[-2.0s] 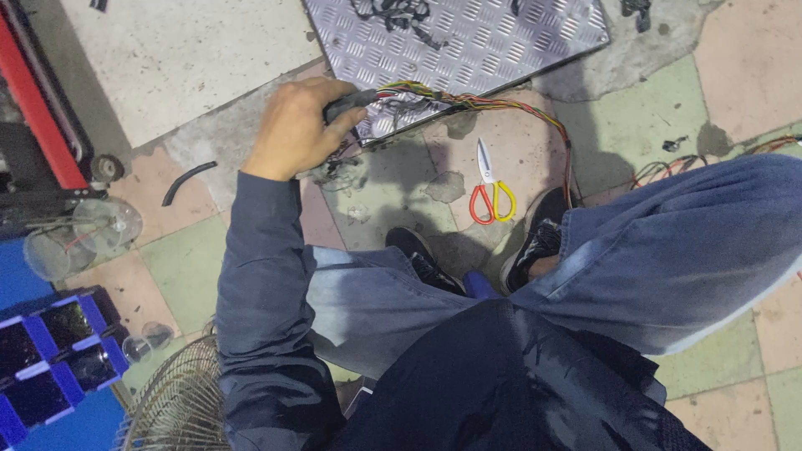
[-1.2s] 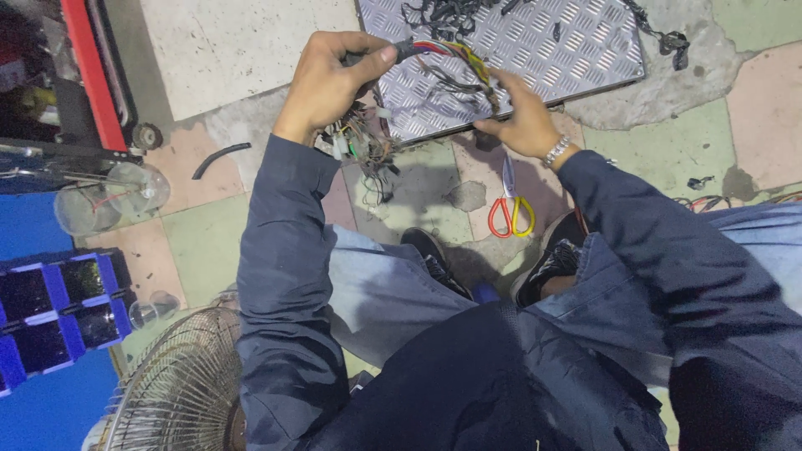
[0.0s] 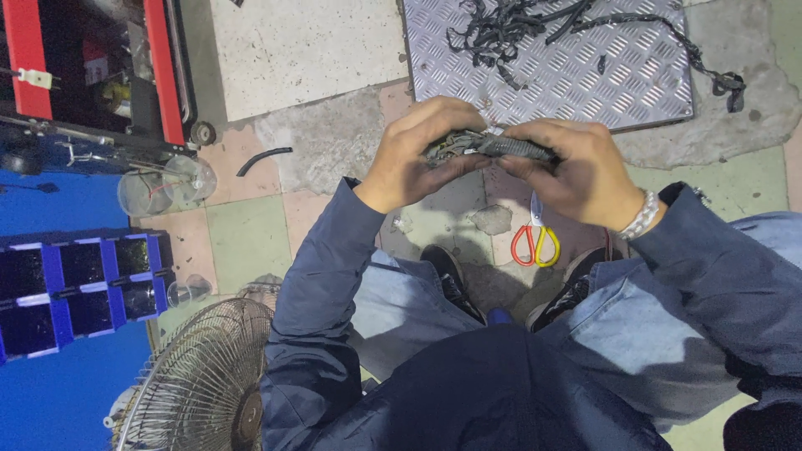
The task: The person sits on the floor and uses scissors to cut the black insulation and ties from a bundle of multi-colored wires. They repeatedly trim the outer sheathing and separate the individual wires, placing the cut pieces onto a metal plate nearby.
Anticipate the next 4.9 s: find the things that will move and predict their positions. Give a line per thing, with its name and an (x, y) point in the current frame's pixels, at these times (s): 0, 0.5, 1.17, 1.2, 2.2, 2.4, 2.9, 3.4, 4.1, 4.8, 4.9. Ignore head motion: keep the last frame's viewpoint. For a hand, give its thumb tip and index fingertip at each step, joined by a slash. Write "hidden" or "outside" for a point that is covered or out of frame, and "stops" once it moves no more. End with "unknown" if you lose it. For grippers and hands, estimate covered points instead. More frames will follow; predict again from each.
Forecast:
multi-colored wire harness: (489, 147) (512, 119) (521, 126) (522, 122) (500, 123) (502, 145) (580, 73) (544, 95) (524, 152) (522, 98) (507, 112)
left hand: (483, 160)/(487, 124) (488, 126)/(488, 119) (503, 169)/(513, 158) (510, 165)/(515, 154) (523, 160)/(510, 167) (506, 189)/(523, 179) (465, 111)/(488, 99) outside (507, 161)/(513, 146) (484, 102)/(462, 101) (488, 119)/(481, 147)
right hand: (506, 160)/(507, 138) (507, 134)/(516, 122) (545, 97)/(536, 124) (548, 96)/(538, 118) (569, 120)/(549, 153) (560, 134)/(549, 166) (633, 38)/(607, 72) (584, 88)/(533, 112) (551, 163)/(538, 137) (565, 109)/(551, 105) (541, 127)/(531, 116)

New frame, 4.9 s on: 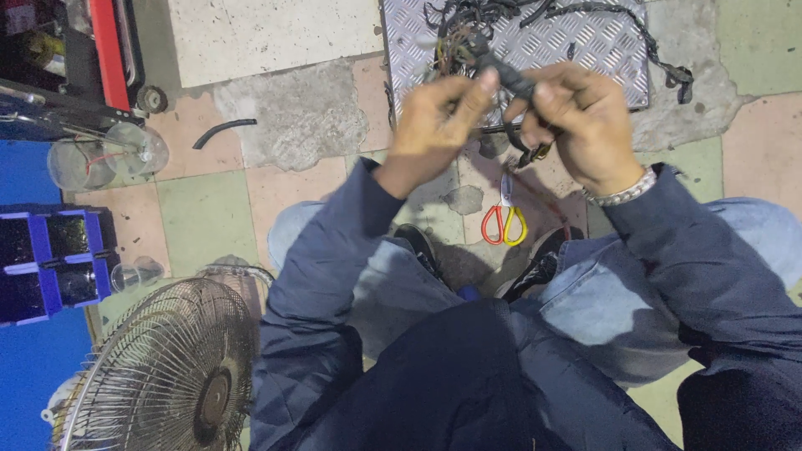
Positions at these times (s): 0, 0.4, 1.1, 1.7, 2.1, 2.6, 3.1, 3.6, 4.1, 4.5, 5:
multi-colored wire harness: (501, 75) (455, 83) (438, 76) (439, 81) (439, 80) (472, 83) (467, 86) (472, 91) (474, 90) (470, 92) (481, 99)
scissors with red and yellow handles: (505, 209) (505, 209) (479, 236) (500, 234) (503, 228) (505, 233) (506, 234) (506, 240) (504, 239) (506, 238) (505, 250)
left hand: (485, 79)/(473, 112) (435, 73)/(490, 62) (429, 77)/(446, 68) (439, 93)/(468, 104) (443, 97)/(468, 115) (479, 116)/(492, 109) (478, 134)/(481, 112) (473, 133)/(484, 114) (474, 132)/(491, 134) (480, 138)/(495, 140) (480, 137)/(506, 129)
right hand: (533, 93)/(521, 83) (528, 180)/(526, 178) (481, 248)/(490, 240) (529, 264)/(488, 255) (527, 252)/(486, 243) (528, 247)/(481, 236) (501, 232)/(482, 253) (508, 255)/(477, 239) (515, 243)/(474, 253) (499, 236)/(478, 254) (529, 258)/(475, 264)

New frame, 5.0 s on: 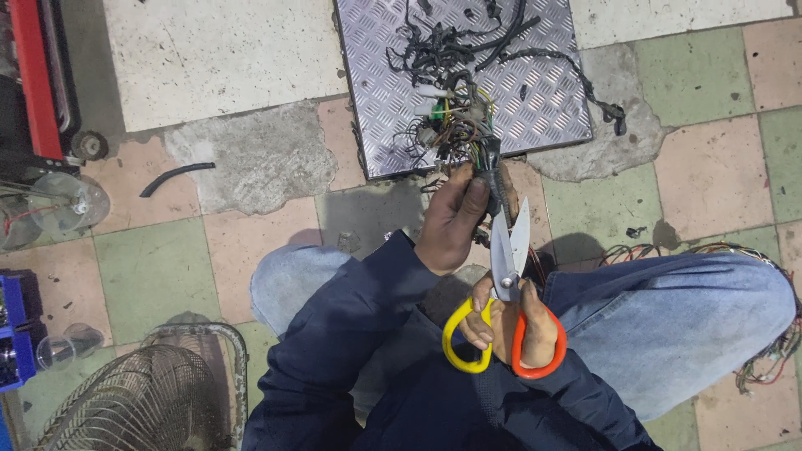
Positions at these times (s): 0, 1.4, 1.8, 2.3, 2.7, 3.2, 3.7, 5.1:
multi-colored wire harness: (476, 144) (467, 154) (504, 162) (518, 162) (527, 163) (504, 139) (483, 190) (496, 287)
scissors with red and yellow handles: (506, 286) (560, 160) stops
short piece of black sheathing: hidden hidden hidden hidden hidden (509, 131) (497, 191) hidden
left hand: (478, 181)/(501, 171) (473, 190)/(468, 147) (491, 205)/(492, 183) (486, 191)/(494, 181) (513, 207)/(515, 200) (502, 171)/(504, 159) (500, 225)/(497, 219) (517, 326)/(487, 326)
right hand: (533, 292)/(479, 302) (504, 159)/(494, 139) (493, 177)/(490, 168) (504, 175)/(506, 172) (537, 162)/(509, 165) (552, 180)/(541, 211) (562, 200)/(577, 235) (527, 346)/(542, 335)

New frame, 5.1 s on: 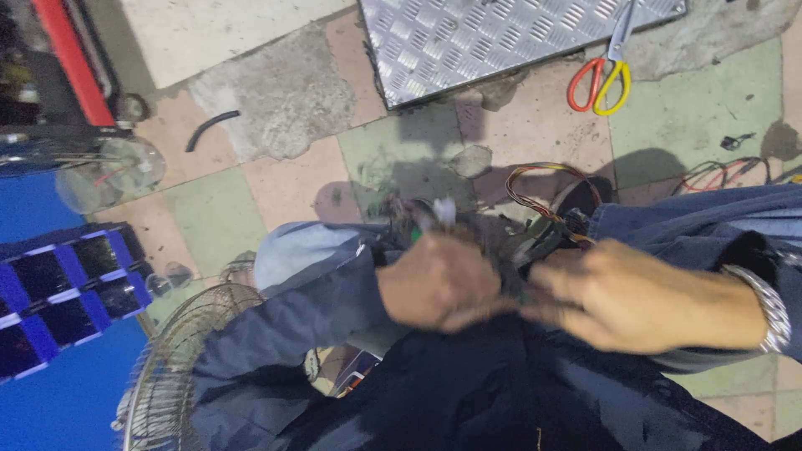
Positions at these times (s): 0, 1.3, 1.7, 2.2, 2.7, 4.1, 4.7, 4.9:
multi-colored wire harness: (495, 251) (546, 182) (495, 173) (497, 51) (459, 50) (432, 62) (443, 61) (444, 60)
scissors with red and yellow handles: (608, 65) (608, 65) (608, 65) (608, 65) (609, 57) (519, 215) (502, 217) (502, 217)
left hand: (508, 301)/(478, 296) (546, 166)/(551, 158) (492, 29)/(481, 34) (487, 88)/(484, 123) (483, 116)/(493, 103) (471, 135)/(464, 87) (478, 140)/(472, 96) (473, 135)/(466, 101)
right hand: (529, 315)/(550, 301) (579, 205)/(555, 168) (544, 186)/(539, 154) (511, 145)/(511, 104) (578, 85)/(604, 74) (542, 237)/(481, 220) (500, 225)/(472, 212) (490, 222)/(487, 204)

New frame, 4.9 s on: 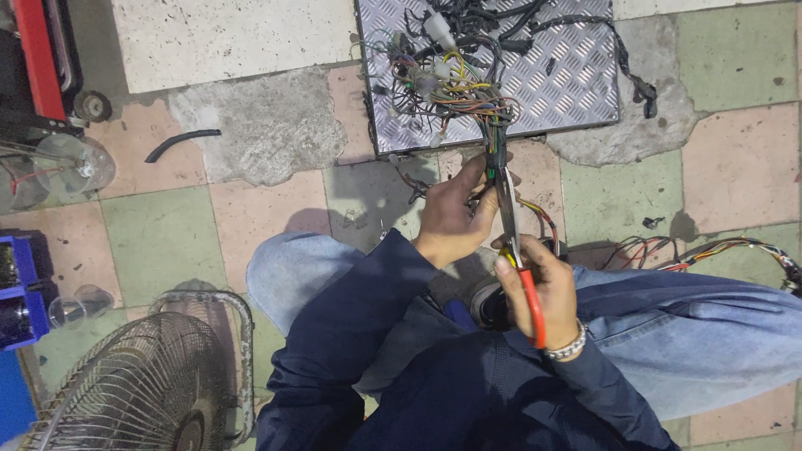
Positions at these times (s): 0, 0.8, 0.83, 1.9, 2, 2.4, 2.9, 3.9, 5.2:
multi-colored wire harness: (482, 121) (486, 125) (486, 125) (477, 129) (469, 136) (492, 158) (487, 184) (507, 170) (514, 188)
scissors with red and yellow handles: (518, 257) (522, 254) (521, 254) (544, 254) (556, 273) (540, 208) (517, 207) (525, 228) (556, 231)
left hand: (497, 185)/(496, 156) (502, 198)/(498, 169) (501, 197)/(496, 168) (496, 197)/(496, 173) (496, 193)/(494, 167) (517, 192)/(514, 196) (484, 193)/(480, 185) (495, 202)/(495, 202) (511, 213)/(516, 199)
right hand: (504, 262)/(499, 246) (518, 249)/(493, 267) (516, 250)/(494, 268) (535, 253)/(528, 280) (562, 269)/(533, 310) (509, 211)/(515, 195) (492, 201)/(488, 198) (500, 221)/(510, 204) (531, 222)/(523, 241)

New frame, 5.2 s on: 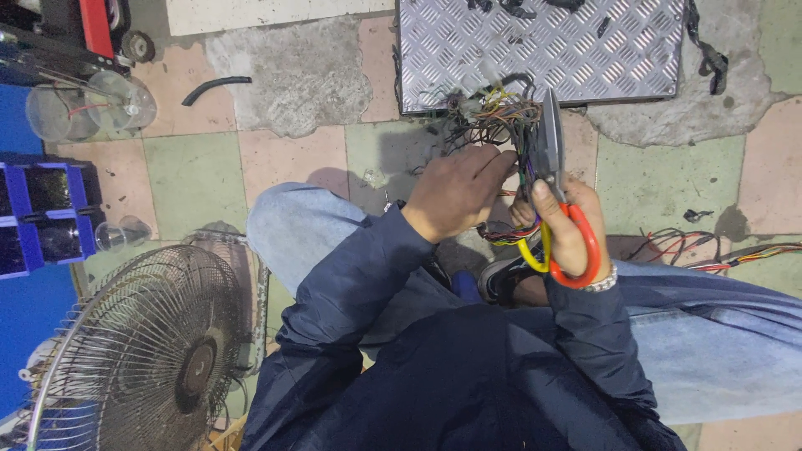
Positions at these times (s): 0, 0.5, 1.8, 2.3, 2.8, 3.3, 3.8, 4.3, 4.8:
multi-colored wire harness: (516, 144) (528, 130) (532, 166) (561, 129) (561, 137) (576, 160) (553, 196) (570, 202) (567, 187)
scissors with red and yellow handles: (555, 194) (566, 194) (576, 177) (605, 168) (607, 176) (640, 195) (628, 206) (630, 196) (629, 175)
left hand: (509, 171)/(516, 156) (526, 170)/(527, 151) (541, 133)/(548, 127) unknown
right hand: (531, 184)/(521, 204) (548, 180)/(538, 197) (547, 171)/(543, 175) (582, 157)/(576, 154) (580, 173)/(582, 160) (589, 179)/(605, 164) (600, 191)/(596, 180) (562, 204)/(598, 169) (642, 149)/(651, 148)

